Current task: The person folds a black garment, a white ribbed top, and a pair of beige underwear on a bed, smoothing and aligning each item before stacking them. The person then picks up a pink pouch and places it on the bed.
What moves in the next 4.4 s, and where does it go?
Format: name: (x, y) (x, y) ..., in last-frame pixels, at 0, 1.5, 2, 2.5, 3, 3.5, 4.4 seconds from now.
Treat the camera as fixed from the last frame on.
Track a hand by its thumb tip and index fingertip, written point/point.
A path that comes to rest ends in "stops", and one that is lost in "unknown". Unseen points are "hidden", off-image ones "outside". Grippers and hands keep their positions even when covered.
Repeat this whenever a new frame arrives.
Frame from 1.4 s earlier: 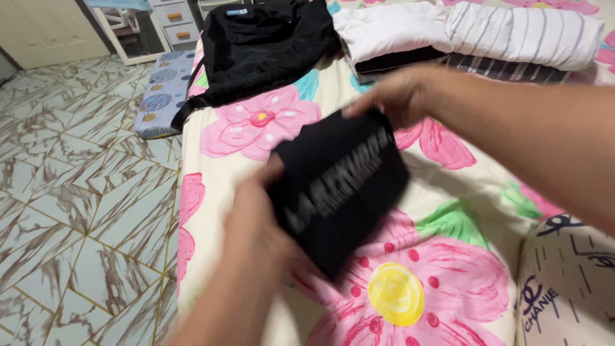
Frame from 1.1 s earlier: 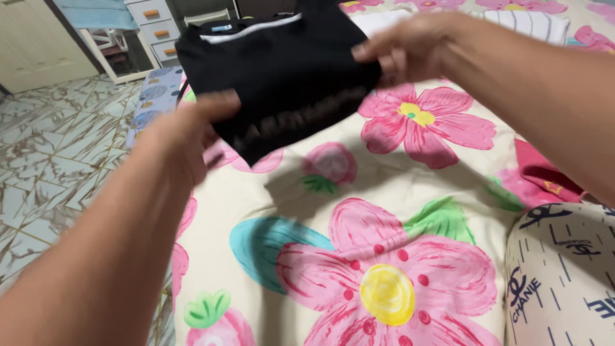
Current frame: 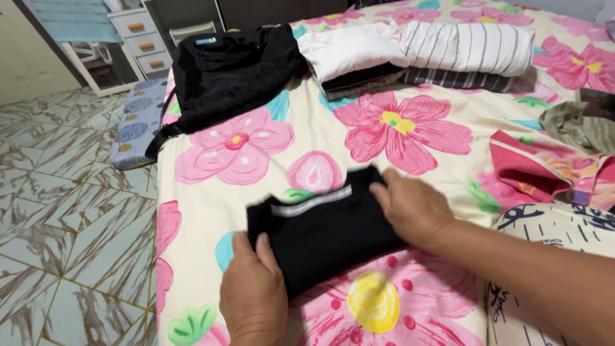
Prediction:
black printed T-shirt: (325, 234) (323, 222) (248, 221) (316, 230) (358, 261) (424, 228) hidden
left hand: (264, 237)/(253, 246) (249, 203)/(255, 208) (209, 184)/(247, 199) (276, 170)/(302, 179) (274, 177)/(281, 179) (357, 177)/(347, 165) (253, 145)/(242, 122)
right hand: (370, 192)/(385, 190) (357, 187)/(343, 185) (260, 343)/(206, 315) (327, 194)/(307, 199) (364, 246)/(359, 241) (406, 208)/(403, 218) (370, 124)/(372, 123)

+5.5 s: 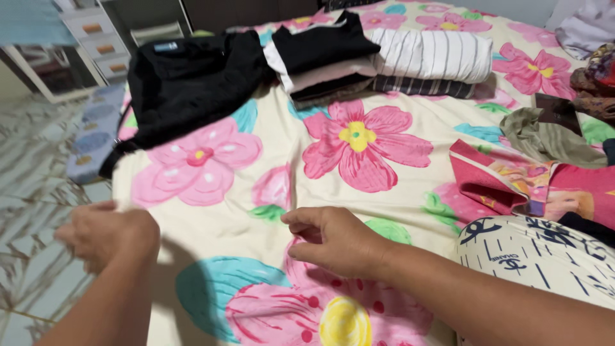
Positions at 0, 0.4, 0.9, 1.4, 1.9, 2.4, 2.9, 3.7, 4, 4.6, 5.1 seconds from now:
white ribbed top: hidden hidden hidden hidden hidden hidden hidden outside outside (362, 247) (306, 282)
left hand: (126, 205)/(104, 216) (268, 211)/(236, 181) (314, 240)/(293, 208) (296, 252)/(265, 222) (290, 255)/(262, 221) (301, 271)/(273, 236) (352, 222)/(324, 222) outside outside (291, 173)/(322, 176) (215, 196)/(215, 191)
right hand: (294, 252)/(285, 220) (326, 214)/(322, 204) (364, 217)/(354, 202) (340, 305)/(325, 225) (295, 324)/(293, 229) (308, 335)/(301, 256) (370, 247)/(356, 231) outside outside (402, 165)/(358, 152) (376, 210)/(372, 215)

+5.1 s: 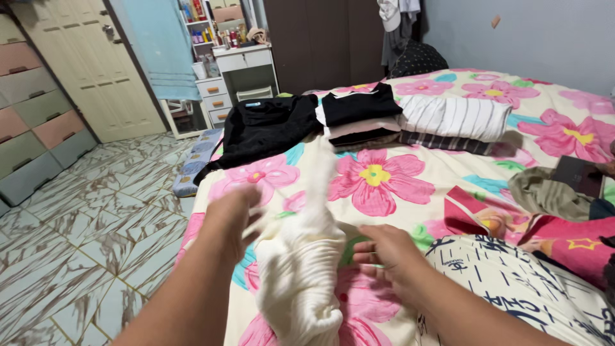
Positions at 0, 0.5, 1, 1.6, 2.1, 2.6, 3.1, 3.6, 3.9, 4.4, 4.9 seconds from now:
white ribbed top: (303, 269) (333, 260) (332, 247) (334, 236) (293, 209) (303, 272) (301, 262) (301, 127) (343, 227) (335, 227) (282, 268)
left hand: (256, 196)/(258, 195) (340, 245)/(326, 230) (284, 222)/(315, 221) (316, 180)/(328, 196) (241, 166)/(258, 186) (255, 229)/(260, 252) (298, 251)/(282, 252) (186, 50)/(217, 54) (245, 201)/(247, 215) (343, 255)/(346, 274) (212, 283)/(202, 289)
right hand: (368, 233)/(367, 238) (361, 210)/(334, 243) (341, 181)/(322, 188) (364, 180)/(337, 208) (360, 152)/(352, 146) (327, 253)/(325, 225) (330, 255)/(336, 260) (347, 68)/(339, 72) (376, 162)/(375, 159) (368, 257)/(368, 244) (356, 251)/(349, 243)

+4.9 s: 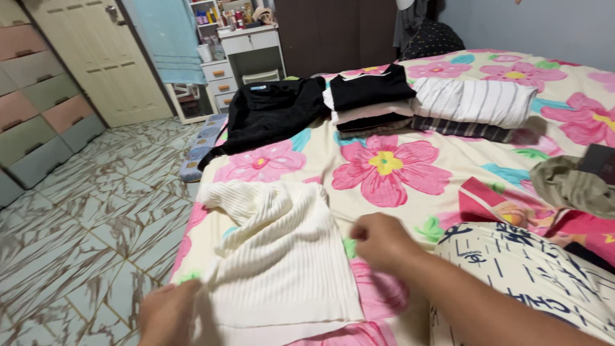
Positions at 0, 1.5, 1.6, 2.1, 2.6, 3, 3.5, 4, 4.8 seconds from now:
white ribbed top: (281, 259) (255, 243) (253, 243) (291, 251) (309, 236) (319, 183) (316, 249) (344, 222) (335, 193)
left hand: (208, 275)/(199, 280) (320, 221)/(317, 231) (320, 223)/(320, 232) (320, 178)/(322, 197) (302, 187)/(301, 208) outside/(313, 14) (308, 215)/(275, 209) (301, 207)/(282, 189) (231, 144)/(239, 156)
right hand: (357, 242)/(350, 234) (323, 235)/(320, 211) (320, 242)/(317, 206) (361, 192)/(346, 201) (390, 161)/(377, 143) (335, 214)/(340, 212) (331, 177)/(316, 186) (376, 120)/(339, 133) (385, 118)/(387, 134)

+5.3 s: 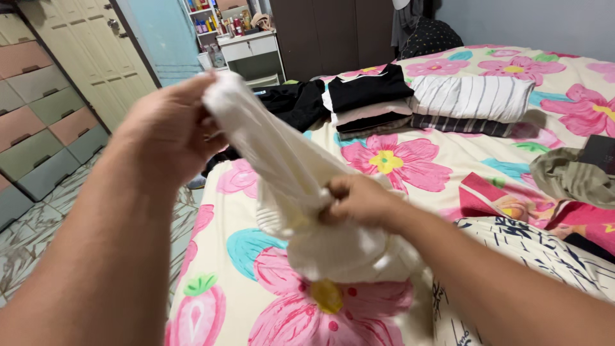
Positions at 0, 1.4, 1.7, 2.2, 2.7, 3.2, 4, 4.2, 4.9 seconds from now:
white ribbed top: (312, 202) (298, 223) (311, 226) (320, 250) (310, 197) (306, 169) (293, 204) (295, 202) (281, 212)
left hand: (211, 71)/(225, 86) (187, 131)/(187, 125) (219, 172)/(221, 156) (291, 166)/(286, 168) (240, 152)/(229, 142) (170, 58)/(146, 49) (263, 286)/(239, 291) (285, 271)/(272, 273) (152, 283)/(151, 295)
right hand: (322, 218)/(314, 203) (346, 130)/(345, 130) (349, 114)/(335, 120) (315, 141)/(306, 146) (314, 137)/(298, 139) (350, 52)/(343, 60) (319, 248)/(327, 218) (328, 249)/(333, 229) (409, 169)/(405, 165)

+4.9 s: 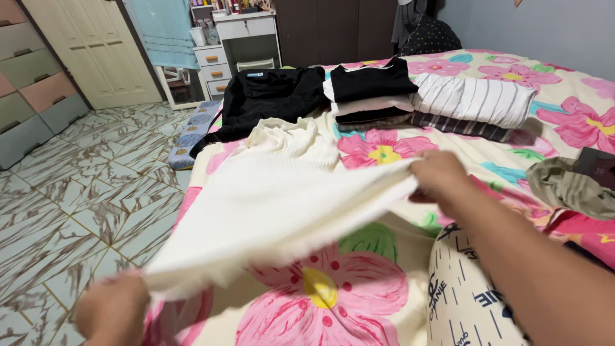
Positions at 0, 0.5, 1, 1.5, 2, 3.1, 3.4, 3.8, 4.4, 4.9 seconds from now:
white ribbed top: (279, 202) (261, 127) (237, 202) (250, 245) (220, 114) (290, 237) (293, 238) (285, 238) (250, 77) (312, 208)
left hand: (136, 265)/(133, 277) (89, 182)/(91, 172) (277, 254)/(272, 225) (279, 195)/(296, 195) (70, 7)/(74, 13) (164, 284)/(166, 282) (183, 295)/(172, 287) (171, 270)/(170, 274) (88, 44)/(94, 49) (212, 284)/(213, 285)
right hand: (414, 169)/(409, 164) (415, 94)/(394, 101) (266, 223)/(267, 216) (304, 170)/(280, 184) (382, 46)/(383, 43) (365, 223)/(362, 201) (378, 226)/(370, 217) (400, 200)/(395, 198) (412, 17)/(411, 16) (430, 211)/(423, 207)

